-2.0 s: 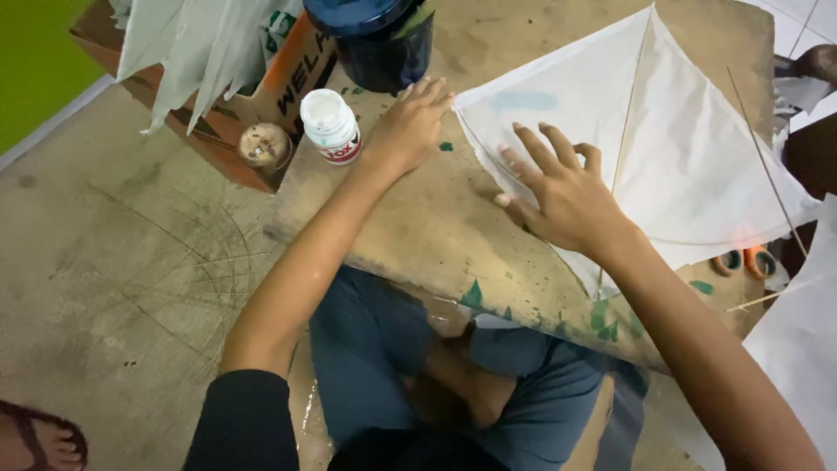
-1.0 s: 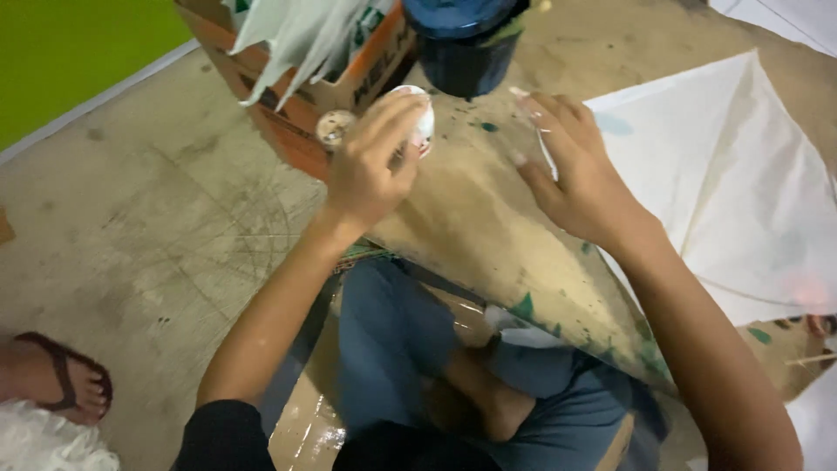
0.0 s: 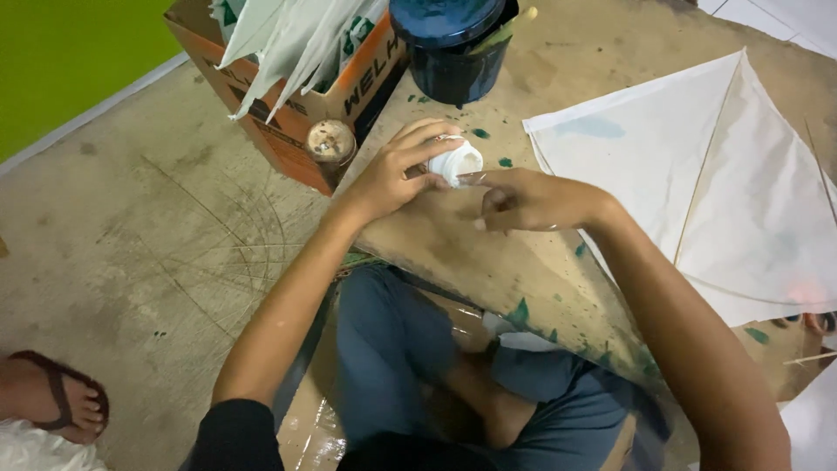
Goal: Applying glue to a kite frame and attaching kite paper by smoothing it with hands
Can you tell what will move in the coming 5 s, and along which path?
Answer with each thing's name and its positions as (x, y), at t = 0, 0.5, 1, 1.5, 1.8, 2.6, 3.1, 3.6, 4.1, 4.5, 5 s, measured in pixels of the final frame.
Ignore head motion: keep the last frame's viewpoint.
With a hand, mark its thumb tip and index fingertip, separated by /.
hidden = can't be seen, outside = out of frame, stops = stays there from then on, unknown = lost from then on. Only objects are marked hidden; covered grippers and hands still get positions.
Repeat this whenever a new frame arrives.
white paper kite with bamboo frame: (700, 187) (700, 187) (701, 191) (709, 190) (707, 207) (704, 222) (694, 228) (705, 250) (711, 253) (709, 252) (726, 249)
white glue jar with red label: (452, 161) (453, 149) (440, 129) stops
left hand: (452, 189)/(464, 143) (454, 169)/(456, 122) (498, 166)/(519, 149) (522, 183)/(546, 162) (529, 194)/(542, 163) (522, 190)/(541, 166) (523, 190)/(540, 166) (531, 191)/(541, 170) (552, 195)/(543, 171) (554, 196)/(544, 166) (546, 203)/(556, 172)
right hand: (493, 223)/(459, 195) (511, 206)/(483, 163) (565, 208)/(561, 175) (554, 224)/(555, 191) (576, 274)/(585, 231) (555, 232)/(558, 186) (590, 296)/(588, 245) (639, 381)/(636, 345) (598, 344)/(611, 281) (623, 378)/(643, 316) (645, 350)/(666, 292)

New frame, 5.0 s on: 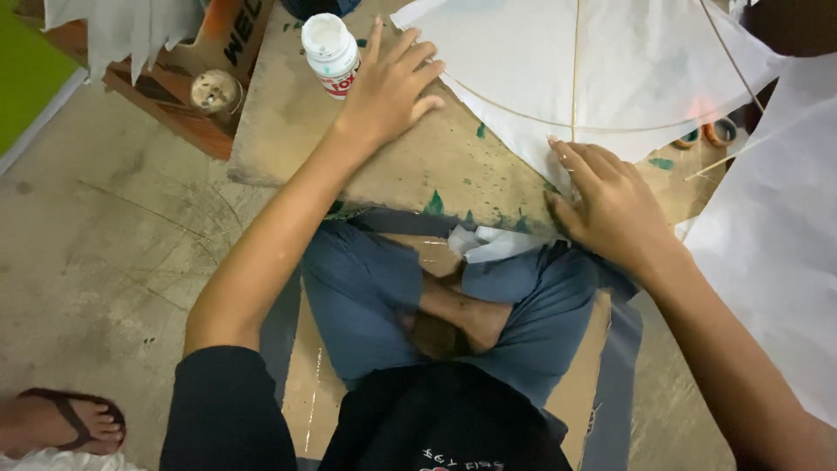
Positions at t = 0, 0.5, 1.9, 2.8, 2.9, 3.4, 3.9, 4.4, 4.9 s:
white paper kite with bamboo frame: (582, 65) (562, 47) (570, 60) (565, 63) (569, 64) (565, 49) (545, 29) (524, 9) (521, 15)
left hand: (442, 99)/(438, 63) (425, 96)/(449, 62) (485, 109)/(510, 75) (519, 131)/(532, 99) (520, 131)/(532, 97) (455, 91)/(473, 76) (378, 117)/(397, 88) (384, 108)/(402, 95) (381, 94)/(403, 72)
right hand: (559, 200)/(556, 135) (604, 166)/(604, 123) (660, 131)/(649, 98) (634, 162)/(642, 121) (640, 163)/(641, 120) (587, 130)/(596, 106) (444, 121)/(439, 80) (451, 118)/(441, 78) (464, 107)/(464, 88)

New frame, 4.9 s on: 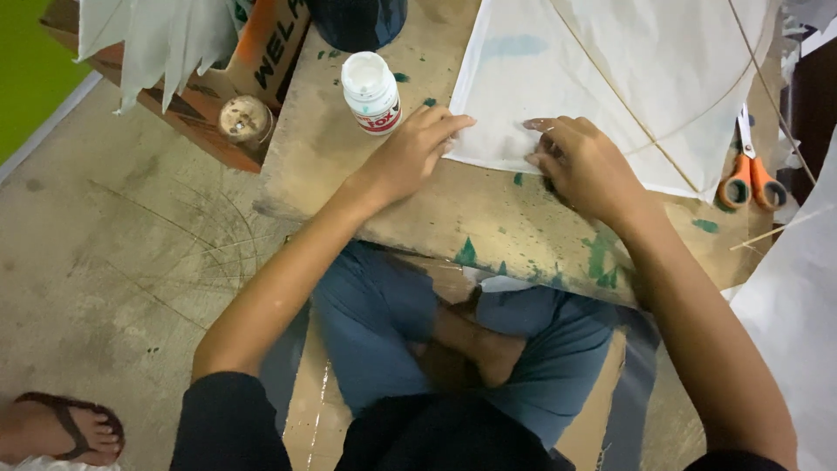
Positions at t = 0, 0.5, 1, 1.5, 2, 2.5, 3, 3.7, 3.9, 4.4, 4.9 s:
white paper kite with bamboo frame: (608, 81) (618, 88) (628, 97) (627, 103) (642, 102) (632, 104) (609, 95) (624, 117) (628, 119) (625, 109) (609, 123)
left hand: (450, 138)/(476, 120) (477, 152)/(471, 90) (480, 152)/(476, 84) (494, 146)/(494, 78) (530, 163)/(533, 82) (494, 100)/(498, 33) (503, 131)/(512, 55) (508, 115)/(500, 57) (513, 125)/(515, 74) (517, 158)/(500, 103) (450, 105)/(467, 56)
right hand: (532, 160)/(535, 141) (519, 164)/(540, 106) (536, 170)/(557, 116) (573, 168)/(595, 120) (572, 181)/(607, 123) (676, 182)/(686, 141) (674, 183)/(679, 149) (680, 186)/(682, 154) (665, 195)/(659, 160) (624, 202)/(615, 157) (640, 215)/(638, 151)

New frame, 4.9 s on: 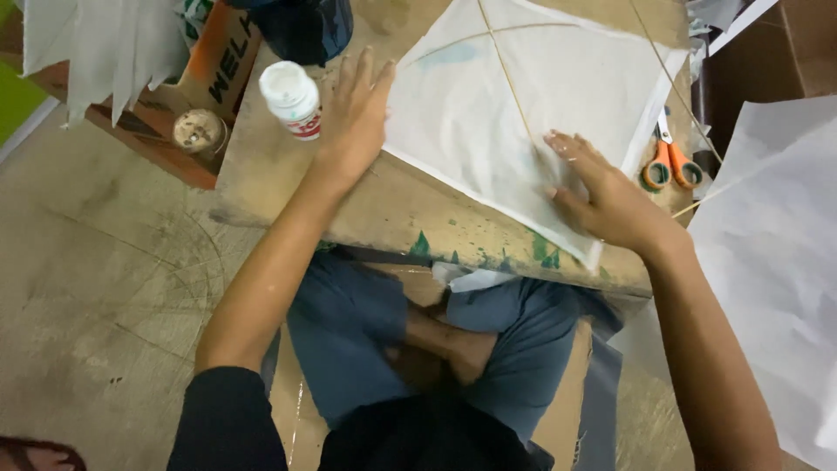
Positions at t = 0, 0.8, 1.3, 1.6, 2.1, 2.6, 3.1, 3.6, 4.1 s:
white paper kite with bamboo frame: (523, 115) (516, 129) (503, 126) (490, 127) (508, 150) (505, 140) (505, 132) (516, 128) (537, 117)
left hand: (382, 110)/(391, 63) (430, 152)/(425, 86) (465, 161)/(453, 105) (467, 165)/(451, 109) (441, 119)/(456, 61) (412, 134)/(427, 60) (418, 143)/(419, 60) (456, 182)/(456, 95) (477, 153)/(492, 87)
right hand: (557, 197)/(549, 138) (541, 224)/(532, 153) (548, 224)/(548, 154) (557, 205)/(552, 138) (584, 192)/(593, 131) (597, 190)/(607, 132) (596, 191)/(598, 134) (579, 224)/(567, 155) (635, 188)/(640, 143)

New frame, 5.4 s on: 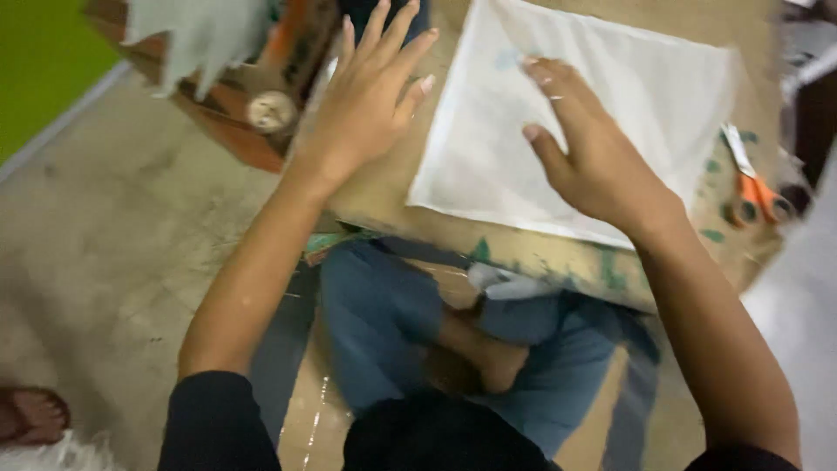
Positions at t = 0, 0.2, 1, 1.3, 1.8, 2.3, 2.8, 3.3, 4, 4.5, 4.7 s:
white glue jar with red label: (365, 94) (365, 94) (411, 108) (416, 115) (417, 117) (417, 117) (417, 119) (415, 116) (392, 101) stops
left hand: (424, 83)/(430, 32) (357, 95)/(339, 31) (397, 127)/(403, 75) (394, 114)/(409, 83) (403, 125)/(410, 84) (404, 129)/(409, 84) (407, 134)/(409, 84) (408, 135)/(405, 82) (386, 94)/(357, 42) (623, 133)/(652, 116) (647, 153)/(690, 122)
right hand: (534, 132)/(528, 67) (423, 129)/(399, 85) (432, 154)/(427, 128) (427, 157)/(430, 133) (442, 163)/(439, 133) (440, 164)/(438, 132) (442, 162)/(432, 123) (448, 167)/(436, 134) (572, 144)/(541, 102) (700, 221)/(703, 183) (717, 239)/(718, 209)

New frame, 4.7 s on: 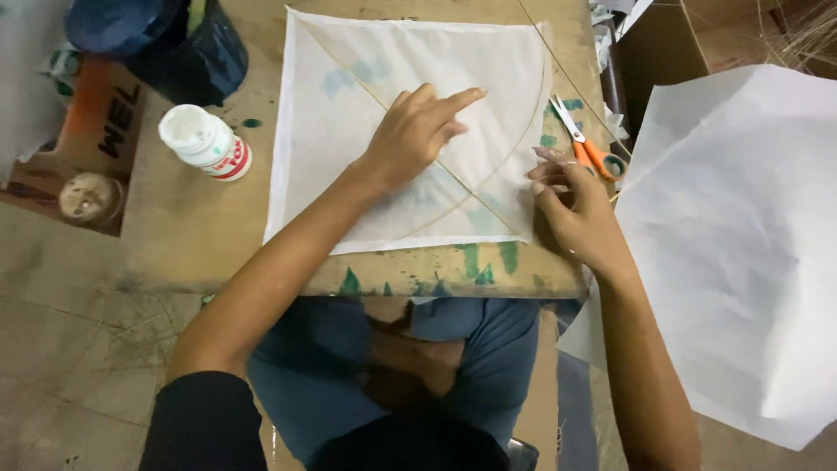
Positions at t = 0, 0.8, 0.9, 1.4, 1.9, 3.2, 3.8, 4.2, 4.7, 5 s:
white paper kite with bamboo frame: (412, 133) (392, 147) (399, 150) (403, 151) (400, 154) (395, 166) stops
left hand: (459, 127)/(479, 89) (416, 123)/(420, 125) (415, 107)/(420, 110) (480, 97)/(468, 94) (519, 49)/(493, 60) (502, 73)/(518, 47) (501, 75)/(517, 48) (498, 73)/(517, 50) (499, 72)/(511, 45) (499, 85)/(529, 50)
right hand: (539, 189)/(534, 161) (544, 170)/(543, 131) (544, 170)/(543, 129) (545, 147)/(544, 103) (543, 101)/(545, 62) (521, 77)/(540, 40) (520, 80)/(537, 44) (525, 76)/(540, 48) (569, 69)/(567, 30) (533, 90)/(543, 64)

